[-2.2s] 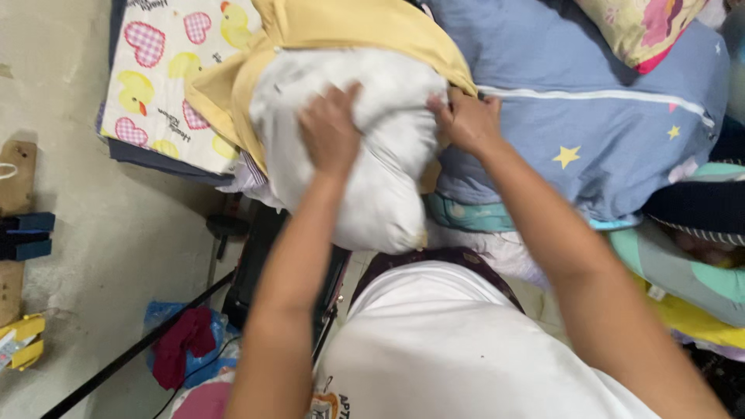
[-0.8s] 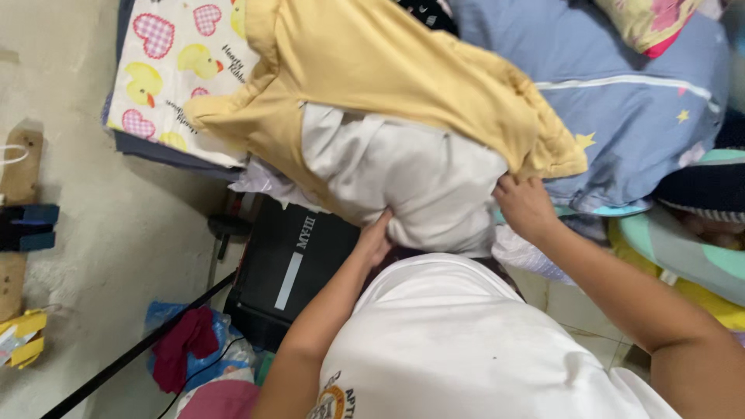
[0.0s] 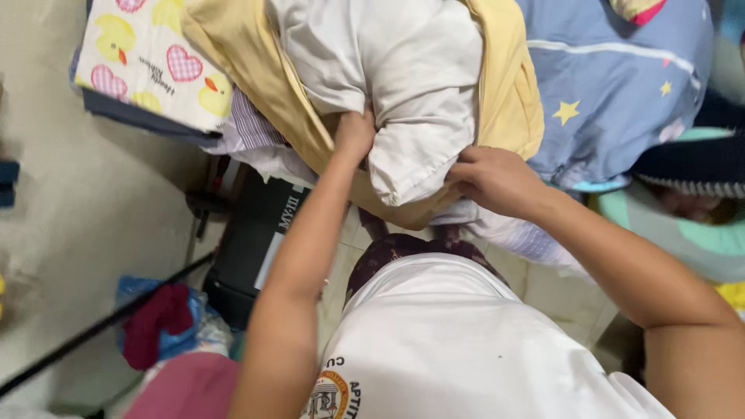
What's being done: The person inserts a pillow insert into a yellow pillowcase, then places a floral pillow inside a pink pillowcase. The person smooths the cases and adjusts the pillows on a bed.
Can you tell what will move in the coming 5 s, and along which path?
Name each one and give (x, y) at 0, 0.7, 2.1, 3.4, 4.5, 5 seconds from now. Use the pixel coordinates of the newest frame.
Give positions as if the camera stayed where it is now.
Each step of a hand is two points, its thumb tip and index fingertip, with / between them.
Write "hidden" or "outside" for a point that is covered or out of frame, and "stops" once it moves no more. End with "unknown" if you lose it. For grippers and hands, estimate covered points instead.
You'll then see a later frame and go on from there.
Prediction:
white pillow insert: (396, 76) (378, 97) (354, 122) (382, 139) (364, 111) (403, 91)
yellow pillowcase: (495, 81) (484, 79) (410, 76) (371, 73) (419, 92) (356, 128)
left hand: (372, 101)/(368, 101) (390, 230)/(384, 225) (323, 141)/(291, 129) (322, 104)/(314, 91) (351, 168)/(359, 167) (418, 175)/(420, 175)
right hand: (460, 192)/(452, 179) (423, 163)/(404, 149) (353, 149)/(319, 93) (341, 111)/(324, 76) (423, 190)/(419, 186) (486, 154)/(480, 150)

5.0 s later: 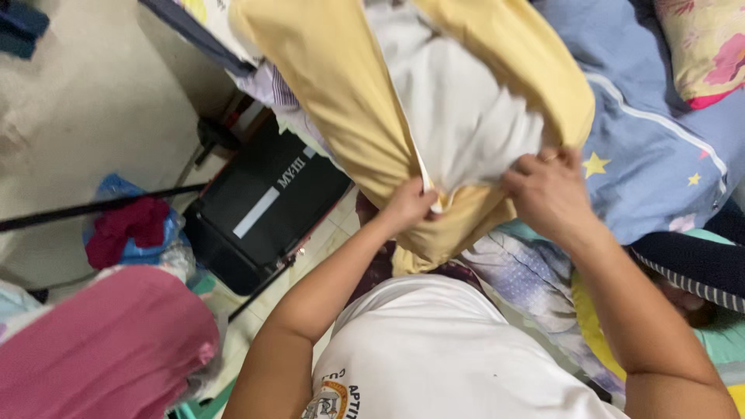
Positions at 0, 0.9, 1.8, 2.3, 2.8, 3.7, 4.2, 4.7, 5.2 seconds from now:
white pillow insert: (454, 105) (418, 125) (412, 122) (430, 156) (505, 204) hidden hidden hidden hidden
yellow pillowcase: (396, 122) (443, 68) (445, 69) (440, 69) (459, 93) (484, 104) (495, 95) (492, 97) (536, 92)
left hand: (436, 190)/(437, 191) outside outside outside (430, 111)/(431, 108) (479, 178)/(475, 166) (518, 183)/(530, 155) (494, 178)/(499, 175) (529, 139)/(545, 130)
right hand: (511, 195)/(506, 190) (371, 7)/(371, 2) outside (399, 66)/(408, 65) (442, 129)/(452, 129) (516, 247)/(523, 244) (553, 181)/(562, 186) (550, 172)/(536, 161) (572, 159)/(584, 115)

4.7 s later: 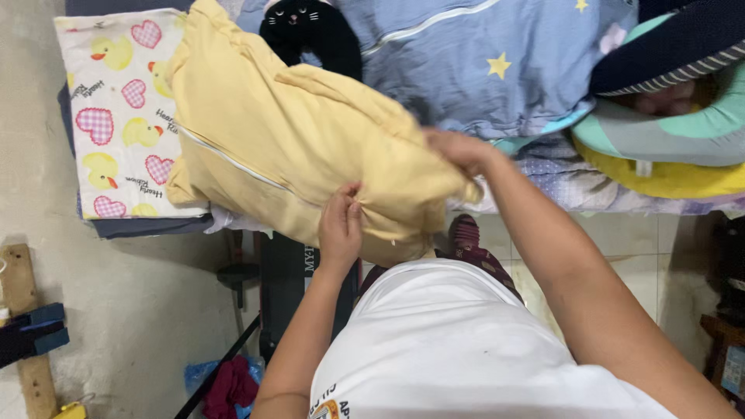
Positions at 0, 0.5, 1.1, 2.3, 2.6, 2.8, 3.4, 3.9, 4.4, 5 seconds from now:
yellow pillowcase: (314, 140) (310, 134) (323, 61) (340, 38) (351, 44) (318, 45) (332, 63) (298, 75) (337, 113) (292, 74)
left hand: (355, 201)/(357, 196) (343, 162)/(346, 148) (396, 105)/(390, 88) (418, 38)/(420, 37) (395, 50)/(419, 40) (412, 54)/(418, 47) (404, 85)/(402, 94) (330, 99)/(327, 105) (313, 145)/(316, 139) (282, 91)/(298, 73)
right hand: (419, 140)/(408, 136) (377, 155)/(361, 116) (462, 85)/(471, 31) (474, 51)/(464, 39) (436, 55)/(458, 0) (419, 59)/(427, 31) (464, 41)/(457, 3) (402, 125)/(405, 117) (371, 67)/(370, 74) (279, 75)/(309, 74)

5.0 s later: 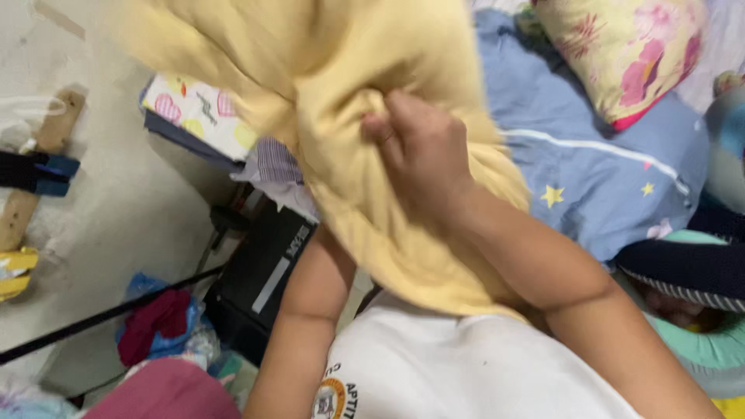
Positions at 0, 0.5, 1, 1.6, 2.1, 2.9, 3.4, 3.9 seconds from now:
yellow pillowcase: (372, 116) (427, 125) (435, 112) (459, 128) (451, 132) (466, 129) (457, 131) (493, 125)
left hand: (354, 118)/(375, 112) (338, 154)/(363, 152) (426, 169)/(417, 155) (374, 149)/(360, 136) (420, 102)/(404, 85) (438, 163)/(437, 158) (431, 95)/(407, 77) (448, 136)/(432, 108)
right hand: (366, 121)/(388, 131) (473, 104)/(503, 79) (500, 100)/(499, 98) (556, 161)/(556, 176) (462, 94)/(469, 91) (525, 109)/(534, 110) (470, 97)/(481, 70) (581, 115)/(634, 83)

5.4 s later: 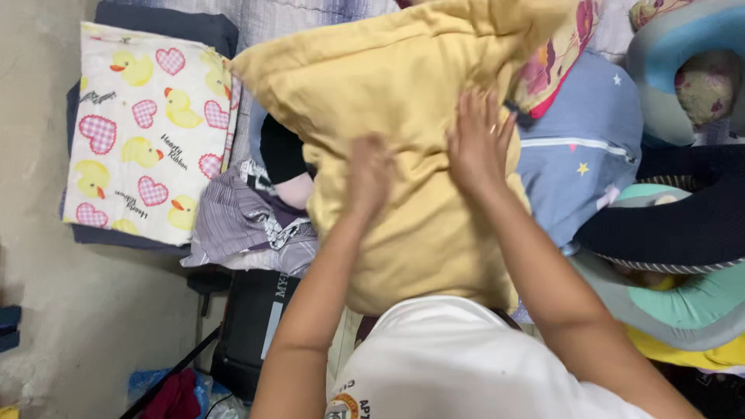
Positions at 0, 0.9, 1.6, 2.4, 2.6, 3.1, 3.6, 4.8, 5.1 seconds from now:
yellow pillowcase: (413, 145) (410, 165) (417, 172) (411, 193) (414, 199) (354, 177) (345, 174) (125, 148) (107, 143)
left hand: (391, 157)/(383, 139) (402, 171)/(391, 144) (380, 189)/(372, 170) (380, 255)/(350, 235) (364, 262)/(361, 254) (366, 262)/(336, 231) (296, 275)/(298, 270) (111, 205)/(84, 226) (77, 248)/(44, 256)
right hand: (446, 136)/(462, 97) (423, 148)/(428, 120) (424, 141)/(446, 118) (450, 243)/(461, 223) (488, 239)/(504, 230) (427, 190)/(446, 157) (394, 135)/(437, 102) (171, 100)/(189, 72) (165, 90)/(158, 41)

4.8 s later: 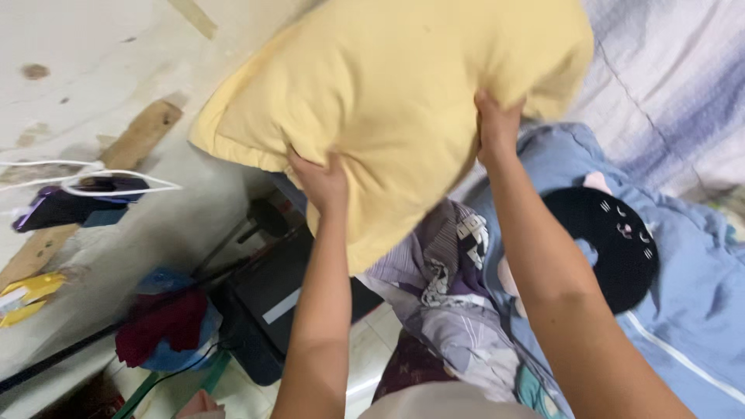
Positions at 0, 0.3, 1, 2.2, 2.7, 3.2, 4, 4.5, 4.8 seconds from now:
yellow pillowcase: (390, 99) (396, 98) (392, 103) (392, 115) (395, 114) (402, 128) (327, 128) stops
purple striped patterned cloth: (436, 256) (436, 256) (436, 256) (436, 256) (436, 256) (436, 256) (413, 286) outside outside
left hand: (335, 148)/(289, 143) (275, 169)/(241, 155) (387, 142)/(354, 110) (379, 158)/(356, 128) (380, 137)/(357, 106) (352, 201)/(314, 180) (426, 278)/(393, 251) (526, 394)/(529, 376) outside
right hand: (477, 92)/(512, 72) (490, 83)/(554, 47) (403, 79)/(427, 43) (418, 113)/(429, 85) (416, 128)/(431, 94) (390, 163)/(398, 120) outside outside outside

